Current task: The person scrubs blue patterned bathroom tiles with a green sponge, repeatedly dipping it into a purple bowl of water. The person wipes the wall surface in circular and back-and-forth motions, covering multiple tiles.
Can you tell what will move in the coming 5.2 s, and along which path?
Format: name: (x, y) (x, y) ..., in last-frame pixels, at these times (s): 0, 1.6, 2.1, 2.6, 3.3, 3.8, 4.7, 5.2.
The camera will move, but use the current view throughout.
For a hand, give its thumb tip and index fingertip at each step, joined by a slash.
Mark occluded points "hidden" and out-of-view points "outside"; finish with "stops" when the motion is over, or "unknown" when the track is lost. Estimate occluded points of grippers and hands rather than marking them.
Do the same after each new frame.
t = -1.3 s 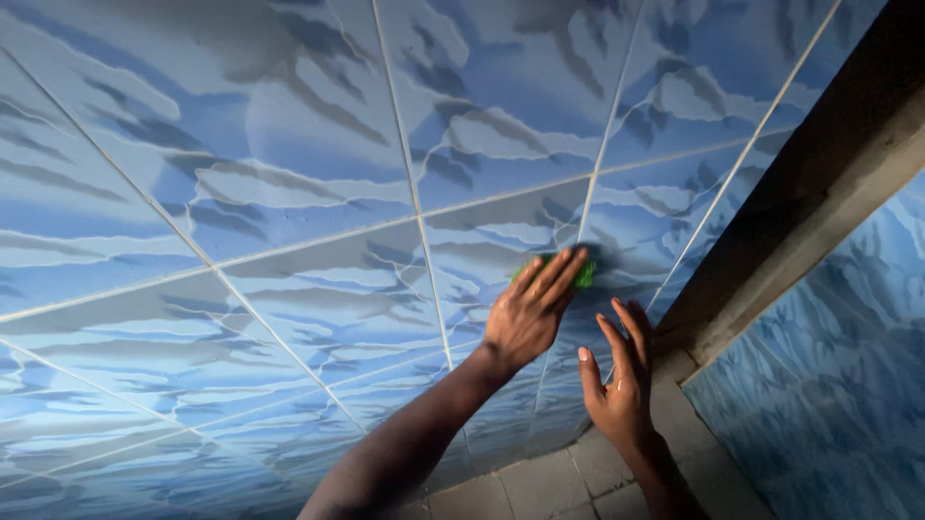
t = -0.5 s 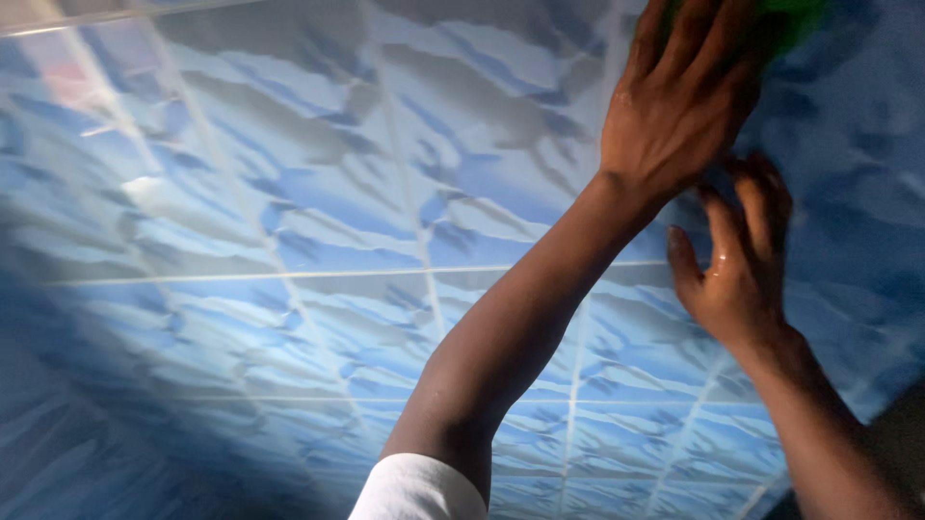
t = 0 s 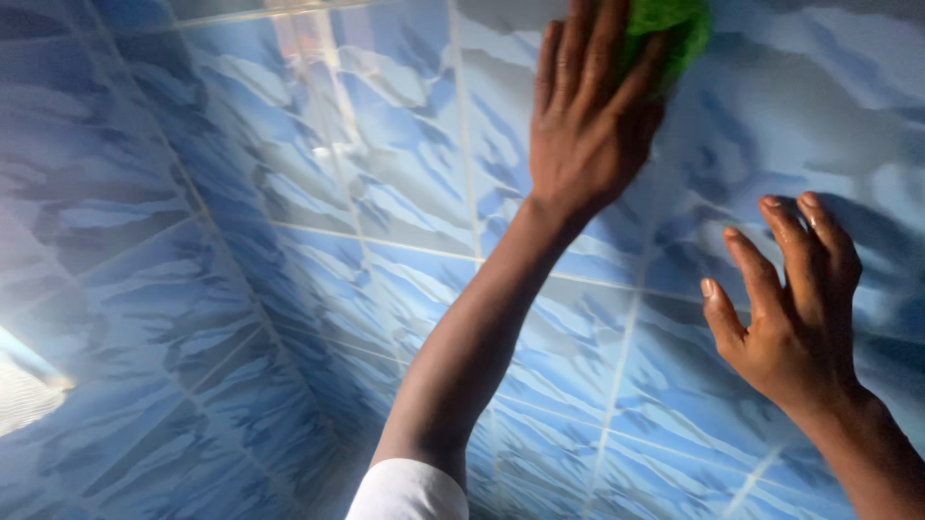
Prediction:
green mesh sponge: (658, 32) (431, 78) outside (683, 113) (438, 156) (255, 186) (761, 182) outside
left hand: (656, 95)/(662, 27) (470, 118)/(440, 72) outside outside (453, 190)/(441, 155) (279, 195)/(255, 180) (797, 220)/(791, 187) outside
right hand: (709, 278)/(729, 236) (537, 284)/(554, 238) (803, 321)/(866, 272) (874, 324)/outside (643, 312)/(676, 279) (624, 306)/(672, 281) (785, 353)/(816, 308) outside

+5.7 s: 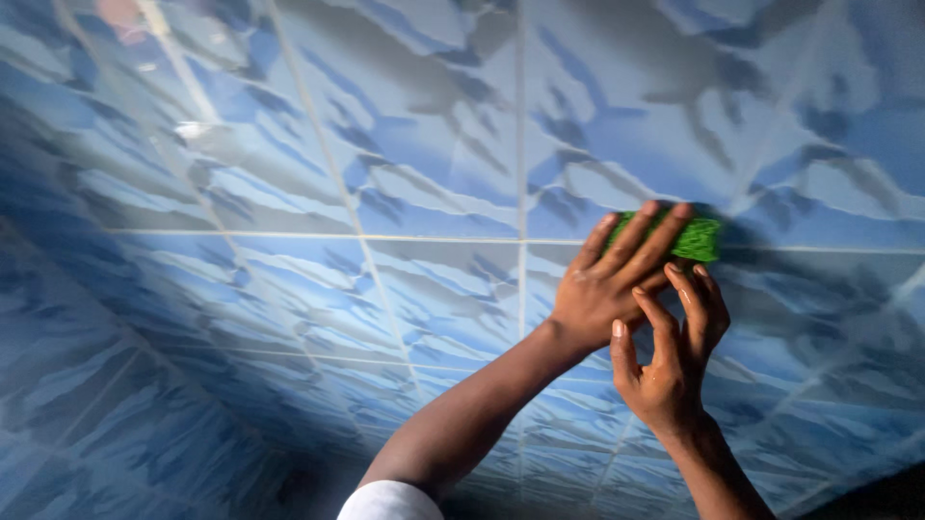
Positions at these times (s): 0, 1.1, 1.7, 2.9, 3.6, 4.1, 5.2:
green mesh sponge: (671, 237) (59, 268) (325, 274) (729, 317) (253, 275) (136, 312) (715, 336)
left hand: (669, 275)/(687, 241) (93, 272)/(58, 258) (344, 281)/(320, 263) (726, 352)/(756, 321) (271, 287)/(255, 275) (154, 316)/(138, 311) (730, 369)/(735, 345)
right hand: (617, 320)/(638, 291) (287, 332)/(282, 298) (393, 380)/(382, 347) (666, 378)/(688, 355) (412, 380)/(419, 339) (384, 371)/(394, 338) (690, 445)/(723, 402)

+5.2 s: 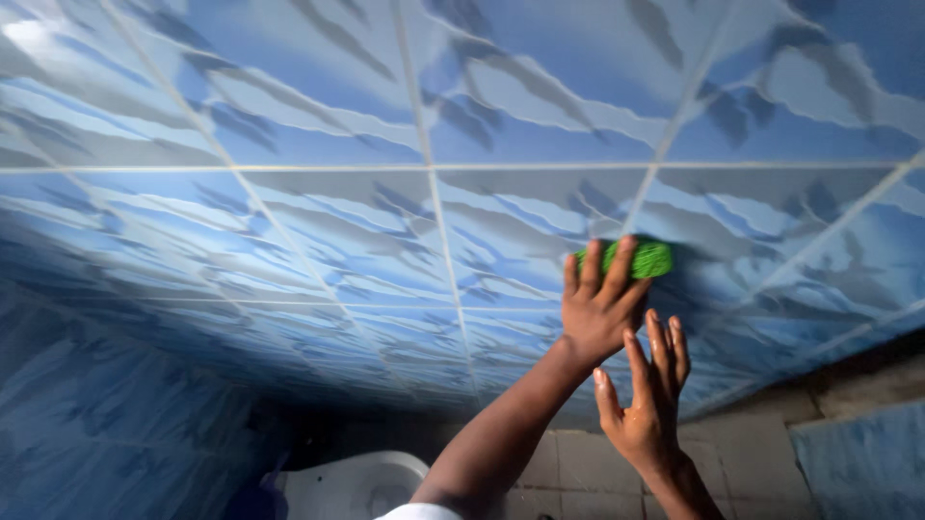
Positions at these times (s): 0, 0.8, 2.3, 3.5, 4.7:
green mesh sponge: (630, 260) (635, 304) outside outside outside
left hand: (642, 291)/(648, 268) (617, 332)/(639, 309) outside outside outside
right hand: (598, 371)/(628, 330) (588, 372)/(612, 334) (218, 280)/(189, 216) (623, 157)/(701, 54) (574, 164)/(622, 100)

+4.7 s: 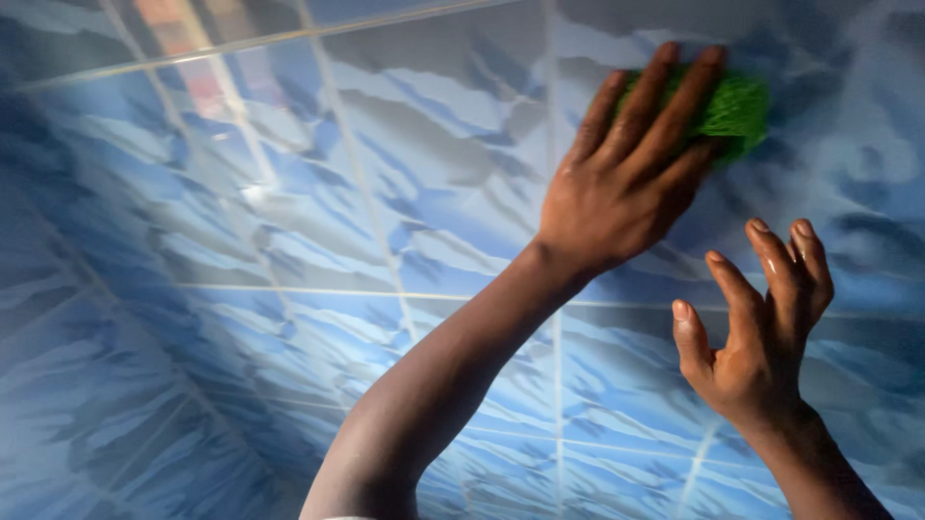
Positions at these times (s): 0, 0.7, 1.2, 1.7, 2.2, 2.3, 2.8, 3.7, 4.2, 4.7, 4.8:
green mesh sponge: (708, 114) (150, 119) (146, 217) (494, 166) outside outside (806, 232) (142, 244) (295, 301) (637, 271) (725, 266)
left hand: (697, 172)/(717, 136) (181, 152)/(179, 119) (182, 221)/(151, 210) (531, 194)/(510, 165) outside outside (800, 281)/(840, 236) (183, 256)/(148, 237) (330, 299)/(296, 294) (671, 301)/(656, 274) (760, 304)/(757, 270)
right hand: (678, 300)/(711, 258) (519, 336)/(533, 269) (479, 339)/(495, 280) (567, 407)/(585, 313) (850, 400)/outside (878, 395)/outside (681, 363)/(729, 292) (545, 384)/(574, 308) (550, 396)/(571, 319) (742, 443)/(779, 359) (789, 447)/(837, 364)

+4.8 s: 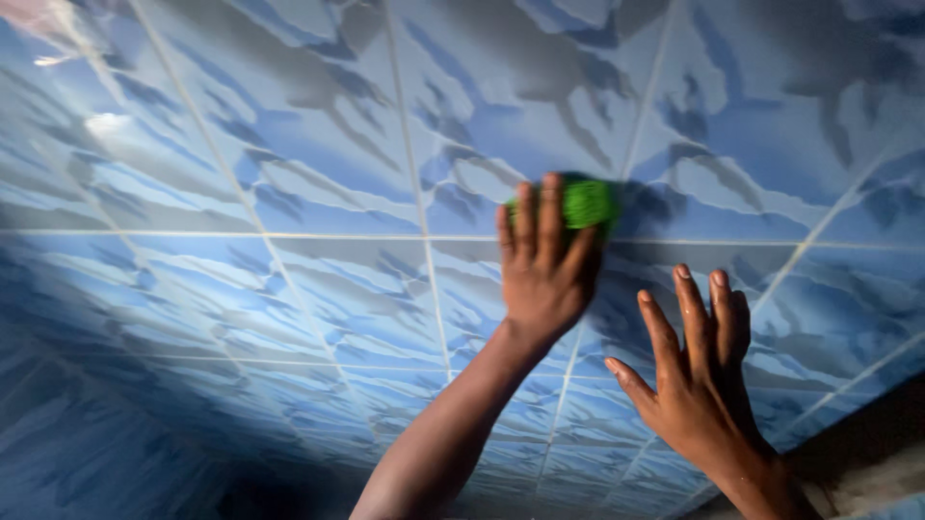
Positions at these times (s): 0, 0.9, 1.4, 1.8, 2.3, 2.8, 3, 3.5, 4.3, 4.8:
green mesh sponge: (569, 207) (455, 282) (26, 247) (73, 314) (384, 289) (730, 290) (762, 322) (445, 340) (115, 374) (300, 381)
left hand: (596, 242)/(594, 210) (463, 313)/(462, 296) (63, 260)/(30, 246) (97, 309)/(80, 312) (425, 300)/(396, 282) (733, 326)/(749, 296) (745, 361)/(781, 321) (453, 359)/(455, 345) (135, 370)/(120, 375) (327, 388)/(292, 377)
right hand: (607, 365)/(643, 293) (516, 359)/(548, 296) (444, 365)/(467, 304) (420, 377)/(440, 325) (436, 391)/(461, 321) (642, 409)/(688, 352) (651, 413)/(695, 362) (488, 409)/(509, 358) (417, 399)/(437, 359) (411, 414)/(430, 356)

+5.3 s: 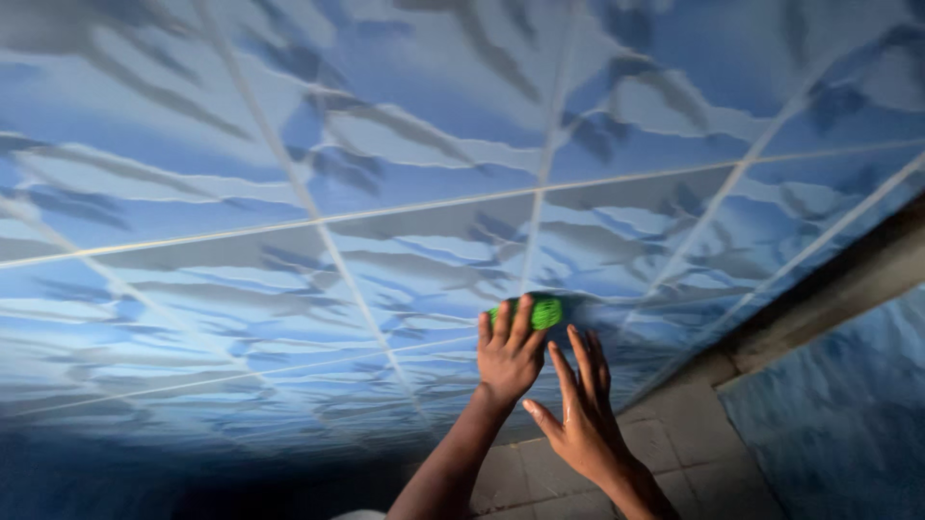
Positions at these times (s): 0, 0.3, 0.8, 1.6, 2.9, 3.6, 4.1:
green mesh sponge: (530, 313) (655, 298) outside outside outside outside outside
left hand: (540, 337)/(545, 317) (636, 323)/(662, 295) (860, 43)/outside outside outside outside (702, 48)/outside
right hand: (525, 405)/(554, 344) (625, 387)/(673, 333) (695, 290)/(821, 206) (466, 219)/(501, 147) (306, 303)/(309, 205) (535, 282)/(612, 178) (566, 261)/(649, 172)

